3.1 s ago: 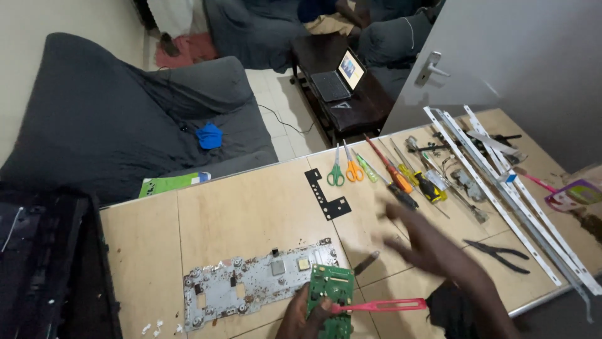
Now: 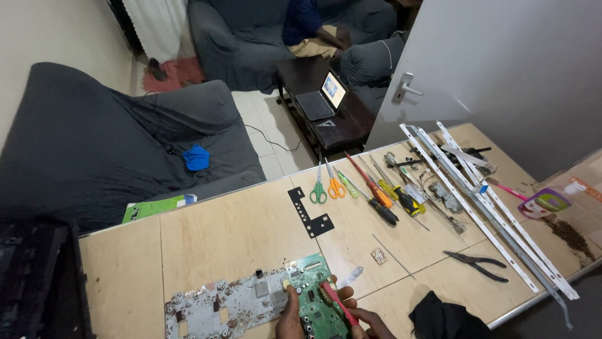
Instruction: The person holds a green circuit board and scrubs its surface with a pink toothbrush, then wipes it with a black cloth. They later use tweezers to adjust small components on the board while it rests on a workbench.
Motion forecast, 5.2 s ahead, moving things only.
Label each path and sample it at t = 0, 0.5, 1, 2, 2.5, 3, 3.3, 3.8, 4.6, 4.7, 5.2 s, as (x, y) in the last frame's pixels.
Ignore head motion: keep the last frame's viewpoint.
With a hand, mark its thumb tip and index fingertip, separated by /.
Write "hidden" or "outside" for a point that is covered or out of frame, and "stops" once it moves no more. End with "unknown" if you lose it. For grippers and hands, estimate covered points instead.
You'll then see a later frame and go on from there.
green circuit board: (318, 303) (310, 306) (307, 316) (288, 317) (271, 327) outside outside outside outside outside outside
pink toothbrush: hidden (381, 304) (374, 321) (354, 331) (354, 331) (354, 331) (354, 331) (354, 331) (360, 333) (363, 338) (397, 308)
left hand: (290, 288)/(321, 284) (279, 289)/(323, 280) (274, 290)/(319, 281) (251, 297)/(293, 281) (230, 303)/(272, 285) (233, 311)/(273, 296) (230, 314)/(269, 297) (220, 321)/(259, 302) (237, 309)/(275, 295) (245, 305)/(283, 293) (265, 299)/(302, 292)

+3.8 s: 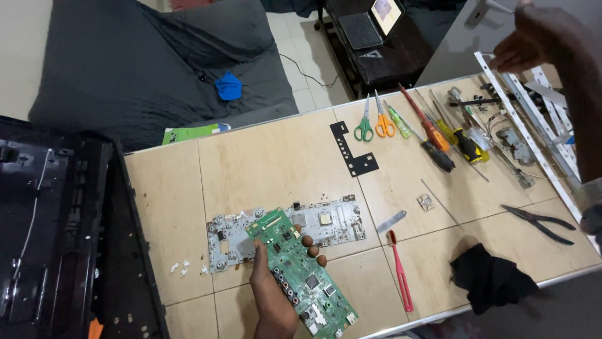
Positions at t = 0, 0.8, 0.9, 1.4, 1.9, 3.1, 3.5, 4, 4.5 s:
green circuit board: (300, 275) (312, 271) (322, 271) (339, 270) (383, 247) (347, 238) (337, 237) (322, 251) (328, 250)
pink toothbrush: (401, 271) (408, 270) (411, 275) (460, 251) (535, 171) (504, 171) (466, 176) (457, 186) (460, 183)
left hand: (259, 240)/(298, 227) (276, 231)/(314, 223) (284, 229)/(322, 222) (304, 225)/(342, 223) (342, 220)/(372, 207) (318, 228)/(355, 217) (309, 230)/(345, 216) (295, 246)/(331, 229) (299, 246)/(336, 229)
right hand: outside/(495, 46) (388, 265)/(402, 269) (389, 270)/(398, 273) (423, 254)/(430, 258) (479, 202)/(477, 202) (457, 195)/(451, 189) (448, 206)/(448, 205) stops

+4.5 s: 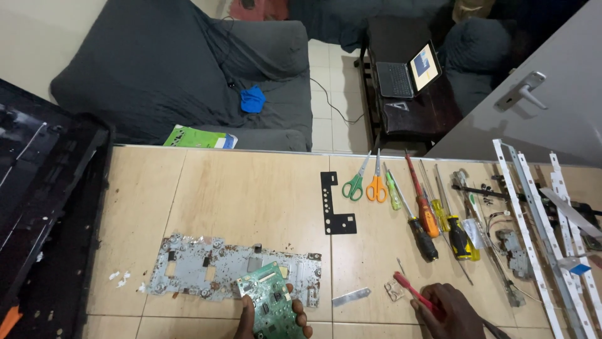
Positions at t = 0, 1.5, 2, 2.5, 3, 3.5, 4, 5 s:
green circuit board: (273, 313) hidden hidden (338, 331) outside outside outside outside
pink toothbrush: (420, 297) hidden hidden (428, 293) (449, 311) outside outside hidden

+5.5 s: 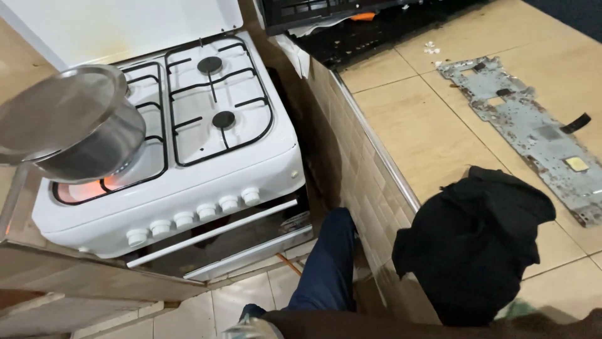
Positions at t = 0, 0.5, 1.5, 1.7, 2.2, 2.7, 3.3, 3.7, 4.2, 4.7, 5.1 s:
green circuit board: (522, 314) outside outside outside outside outside outside outside outside outside outside
left hand: (589, 284)/(572, 260) (536, 291)/(571, 301) outside outside outside outside outside outside outside outside outside

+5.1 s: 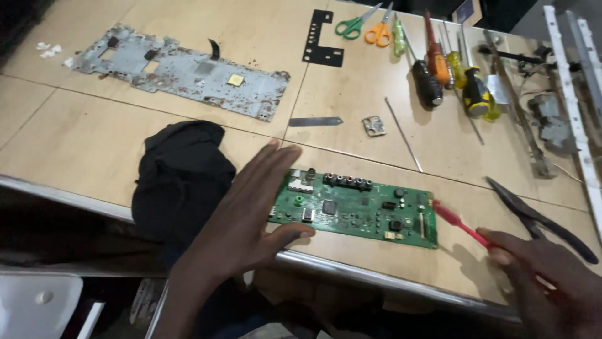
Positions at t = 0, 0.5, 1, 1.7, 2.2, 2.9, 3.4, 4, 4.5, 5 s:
pink toothbrush: (484, 241) (377, 239) (468, 217) (454, 216) stops
large metal needle with an eye: (404, 135) (404, 135) (404, 135) hidden hidden (400, 257) (287, 176) (317, 202) (321, 200) (322, 194)
long thin metal rod: (469, 116) (469, 116) (469, 116) hidden hidden (487, 208) (498, 227) (423, 262) (405, 268) (398, 262)
left hand: (312, 232)/(297, 154) (312, 219)/(314, 163) (315, 218)/(319, 163) (316, 219)/(318, 163) (316, 217)/(314, 160) (366, 268)/(376, 264) (332, 191)/(333, 195) (328, 198)/(342, 206) stops
right hand: (498, 250)/(485, 228) (404, 269)/(379, 246) (480, 211)/(478, 205) (478, 121)/(479, 121) (517, 144)/(536, 165) (431, 240)/(433, 249) (483, 217)/(451, 233) (377, 224)/(378, 220) (367, 228)/(363, 227) (365, 229)/(364, 224)

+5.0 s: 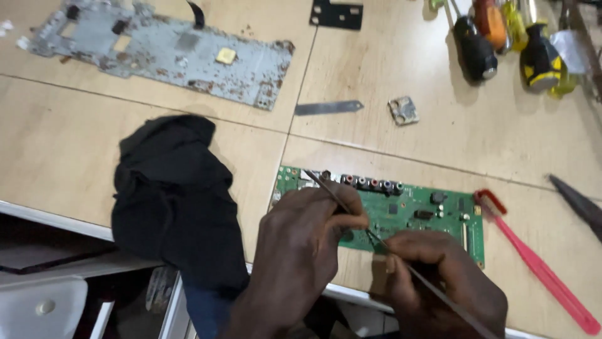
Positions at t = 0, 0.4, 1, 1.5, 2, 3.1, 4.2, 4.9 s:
large metal needle with an eye: (337, 199) (344, 196) (346, 197) (341, 189) (342, 190) (340, 186) (412, 224) (445, 219)
long thin metal rod: (435, 290) (459, 277) (456, 287) (496, 279) (471, 281) (465, 292) (553, 276) (561, 271)
left hand: (350, 216)/(361, 223) (347, 217)/(365, 222) (353, 217)/(367, 225) (346, 217)/(366, 225) (350, 216)/(363, 223) (351, 214)/(365, 214) (448, 228)/(449, 239) (438, 228)/(462, 233)
right hand: (394, 253)/(392, 245) (387, 240)/(383, 231) (391, 246)/(386, 240) (424, 240)/(438, 251) (390, 250)/(399, 280) (393, 240)/(401, 246) (503, 250)/(537, 263) (490, 239)/(500, 256)

